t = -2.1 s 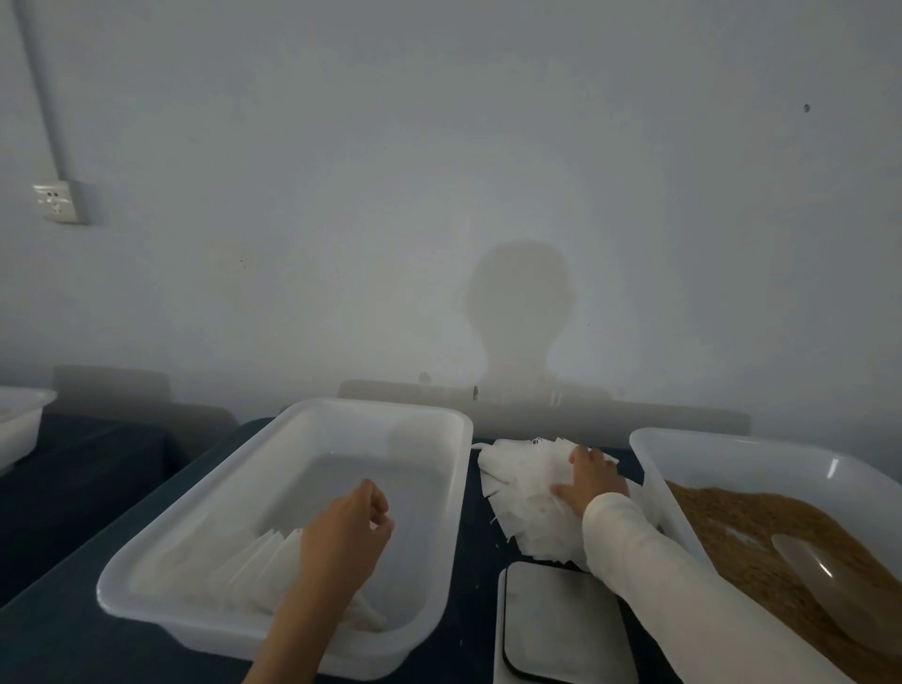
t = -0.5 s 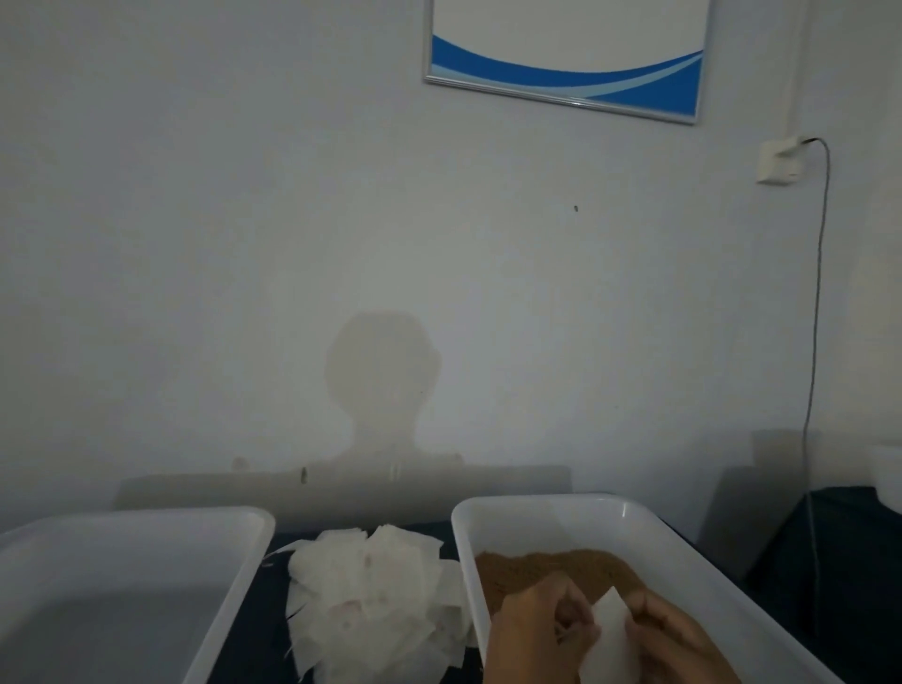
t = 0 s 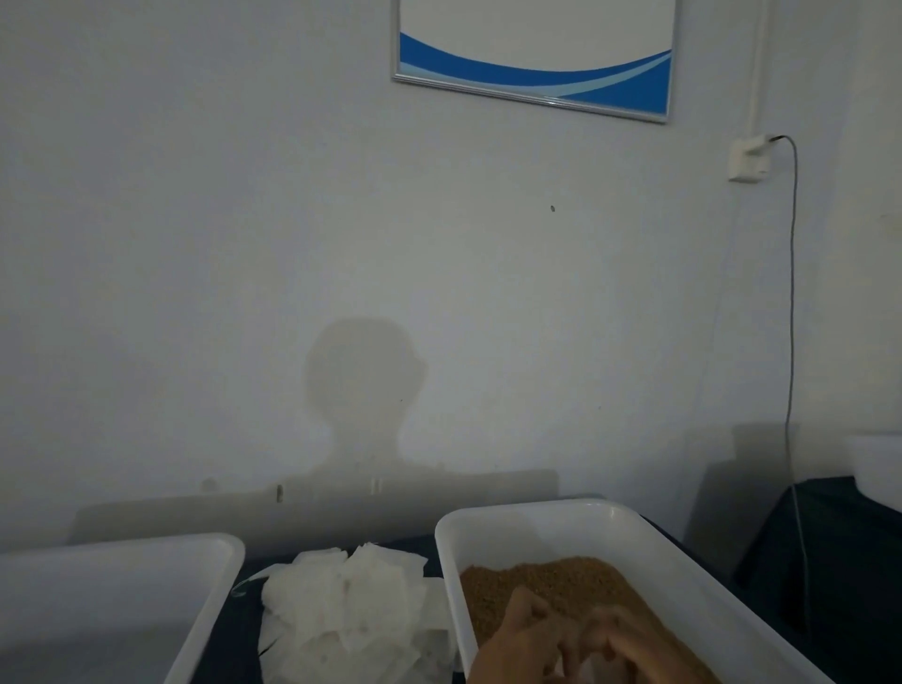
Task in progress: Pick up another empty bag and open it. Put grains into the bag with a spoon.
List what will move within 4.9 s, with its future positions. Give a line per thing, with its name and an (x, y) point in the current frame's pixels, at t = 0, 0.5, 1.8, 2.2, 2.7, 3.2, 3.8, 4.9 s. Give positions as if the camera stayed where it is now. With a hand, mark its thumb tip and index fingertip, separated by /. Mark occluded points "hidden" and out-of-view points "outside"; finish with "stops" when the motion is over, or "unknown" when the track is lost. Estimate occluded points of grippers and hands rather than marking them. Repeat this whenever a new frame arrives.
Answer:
white drawstring filter bag: (598, 668) (582, 676) outside (529, 642) (525, 626) (532, 634) outside outside
clear plastic scoop: (565, 668) (565, 668) (565, 668) outside outside outside (661, 655) (654, 623)
right hand: outside (588, 674)/(583, 673) outside outside outside outside (731, 658)/(723, 641) (717, 612)/(720, 604)

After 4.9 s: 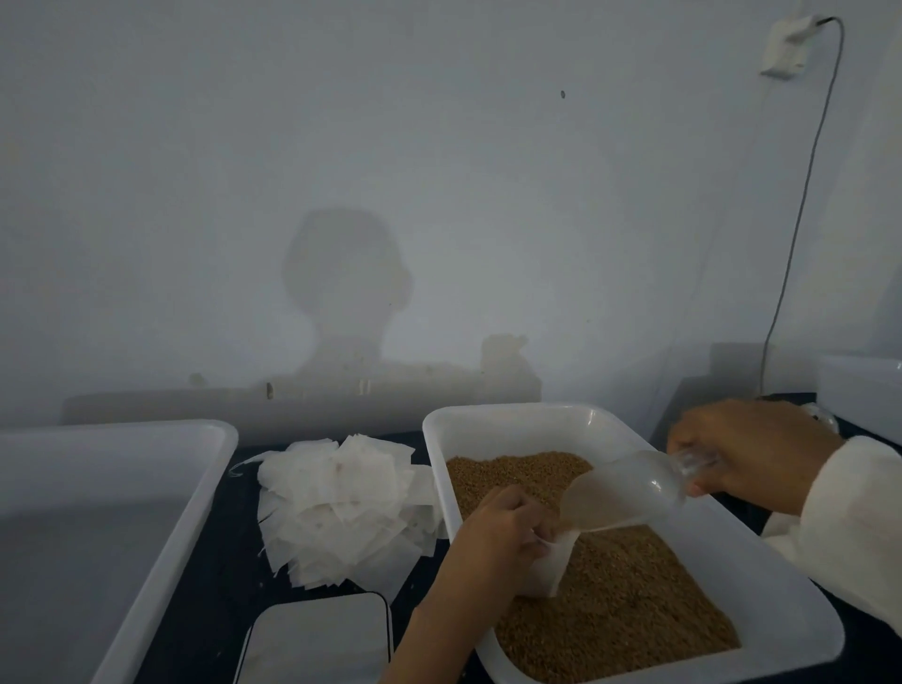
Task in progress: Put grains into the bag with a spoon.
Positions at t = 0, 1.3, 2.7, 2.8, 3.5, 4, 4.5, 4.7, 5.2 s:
white drawstring filter bag: (550, 564) (531, 562) (528, 522) (526, 529) (523, 542) (522, 552) (522, 551) (522, 538) (517, 518)
clear plastic scoop: (630, 489) (607, 494) (609, 558) (610, 565) (626, 513) (593, 482) (595, 481) (614, 499) (587, 560)
left hand: (545, 531)/(548, 520) (531, 519)/(533, 515) (515, 479)/(520, 486) (518, 483)/(522, 488) (521, 504)/(522, 510) (529, 511)/(536, 512) (522, 509)/(532, 511) (514, 499)/(522, 502) (500, 472)/(513, 474)
right hand: (682, 488)/(687, 481) (653, 494)/(645, 477) (634, 551)/(624, 550) (637, 549)/(623, 546) (680, 518)/(673, 514) (629, 458)/(612, 447) (645, 467)/(644, 472) (660, 515)/(667, 520) (560, 541)/(555, 496)

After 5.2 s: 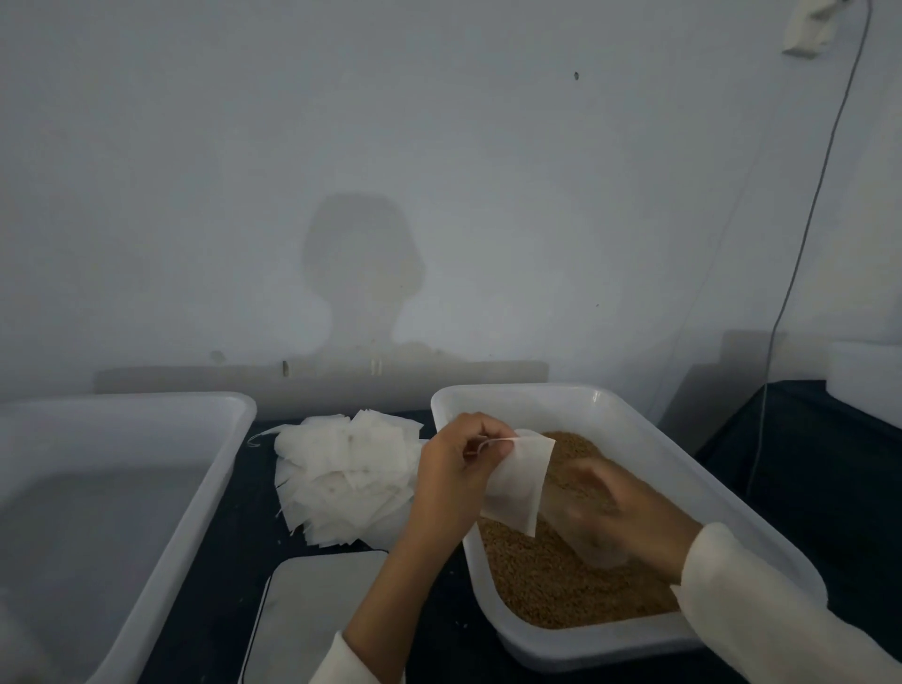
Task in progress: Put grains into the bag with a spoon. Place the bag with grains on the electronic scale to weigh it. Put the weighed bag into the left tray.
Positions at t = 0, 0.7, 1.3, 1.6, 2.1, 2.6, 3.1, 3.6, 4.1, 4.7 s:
white drawstring filter bag: (519, 482) (368, 561) (341, 579) (339, 585) (339, 585) (349, 578) (351, 560) (520, 522) (611, 536) (589, 535)
left hand: (504, 441)/(515, 442) (350, 531)/(342, 505) (325, 567)/(312, 542) (287, 548)/(273, 523) (277, 551)/(269, 528) (333, 557)/(317, 523) (364, 525)/(353, 506) (501, 502)/(493, 484) (595, 514)/(582, 499) (571, 486)/(560, 489)
right hand: (560, 507)/(556, 468) (367, 542)/(375, 517) (369, 558)/(369, 526) (390, 545)/(394, 509) (397, 548)/(397, 514) (378, 541)/(396, 518) (378, 518)/(379, 521) (528, 476)/(530, 482) (611, 490)/(616, 499) (589, 504)/(584, 494)

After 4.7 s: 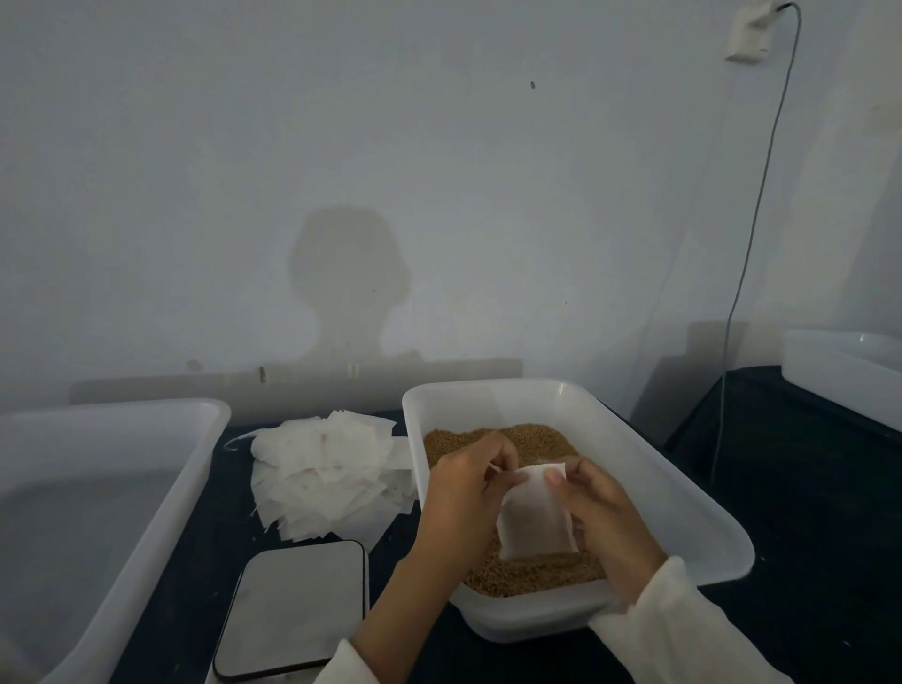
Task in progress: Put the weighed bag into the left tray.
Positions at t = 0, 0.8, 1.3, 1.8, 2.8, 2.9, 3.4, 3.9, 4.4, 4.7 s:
white drawstring filter bag: (536, 512) (547, 508) (548, 496) (556, 503) (538, 511) (539, 494) (456, 479) (298, 560) (310, 573) (308, 579)
left hand: (520, 468)/(509, 471) (543, 507)/(532, 492) (522, 512)/(521, 479) (510, 488)/(517, 481) (533, 467)/(529, 458) (527, 473)/(514, 449) (414, 447)/(411, 486) (260, 522)/(255, 558) (275, 549)/(265, 518) (259, 548)/(248, 516)
right hand: (536, 484)/(534, 476) (554, 490)/(554, 489) (558, 472)/(560, 473) (561, 484)/(563, 488) (528, 484)/(535, 487) (535, 471)/(539, 477) (451, 447)/(455, 463) (296, 522)/(300, 544) (314, 522)/(311, 507) (343, 514)/(333, 499)

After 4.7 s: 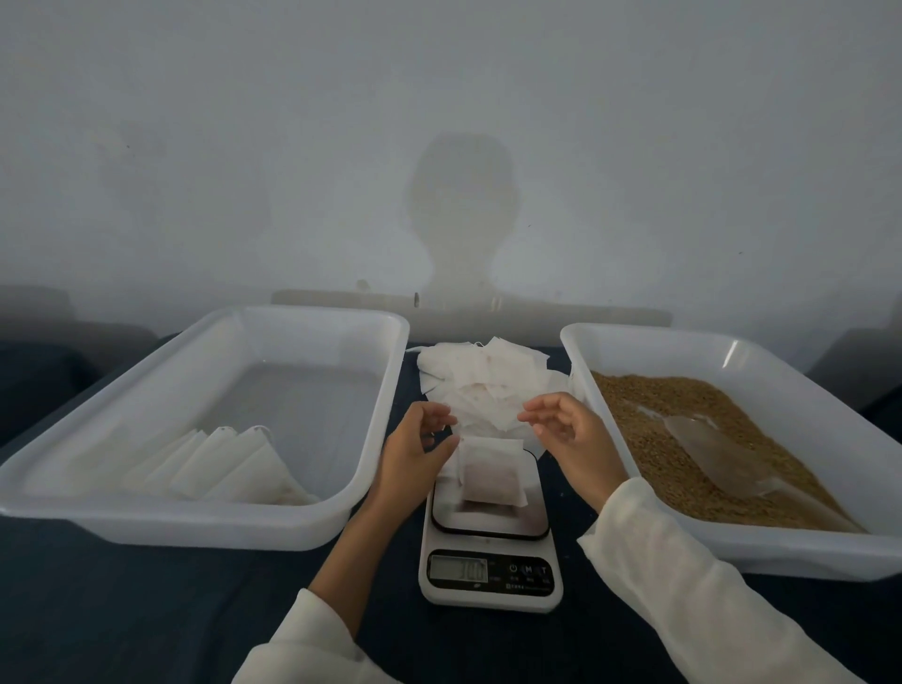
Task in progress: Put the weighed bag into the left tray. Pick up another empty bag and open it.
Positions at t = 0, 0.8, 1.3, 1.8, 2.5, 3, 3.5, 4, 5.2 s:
white drawstring filter bag: (492, 472) (492, 472) (494, 463) (350, 386) (275, 473) (309, 474) stops
white drawstring filter bag: hidden hidden hidden hidden hidden hidden (496, 378) (520, 359) (725, 438)
left hand: (456, 438)/(448, 411) (473, 442)/(461, 419) (496, 437)/(485, 428) (339, 356)/(324, 362) (284, 464)/(275, 436) (358, 390)/(351, 383) (354, 400)/(350, 395) (485, 348)/(493, 344) (733, 402)/(728, 420)
right hand: (533, 423)/(526, 408) (516, 438)/(516, 425) (501, 424)/(508, 420) (390, 372)/(378, 355) (308, 465)/(288, 489) (492, 378)/(489, 361) (496, 356)/(497, 363) (541, 326)/(551, 341) (733, 402)/(703, 420)

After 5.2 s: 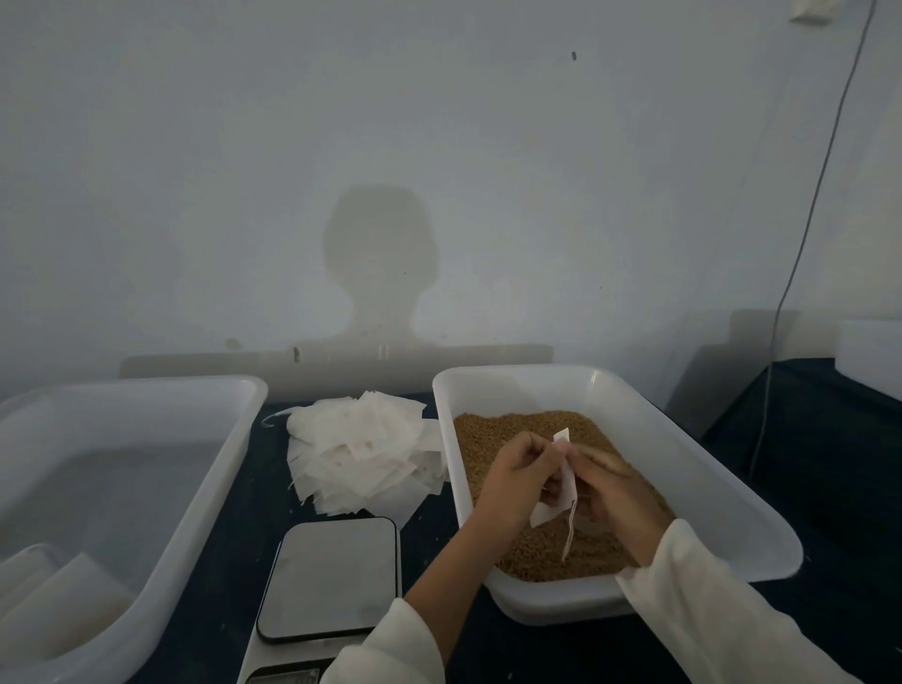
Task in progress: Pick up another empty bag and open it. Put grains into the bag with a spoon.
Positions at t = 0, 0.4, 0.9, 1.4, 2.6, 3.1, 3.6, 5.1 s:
white drawstring filter bag: (558, 482) (561, 476) (557, 481) (576, 483) (516, 451) (528, 470) (540, 474) (505, 452)
clear plastic scoop: hidden hidden hidden hidden (584, 525) (616, 484) (611, 459) (609, 490)
left hand: (563, 444)/(560, 463) (572, 472)/(561, 467) (556, 469)/(556, 470) (585, 469)/(566, 480) (520, 438)/(518, 435) (532, 459)/(534, 457) (547, 482)/(539, 468) (509, 415)/(503, 422)
right hand: (560, 446)/(538, 466) (572, 437)/(540, 457) (564, 461)/(560, 484) (579, 461)/(573, 479) (611, 508)/(597, 502) (674, 496)/(661, 487) (668, 463)/(656, 449) (668, 478)/(655, 477)

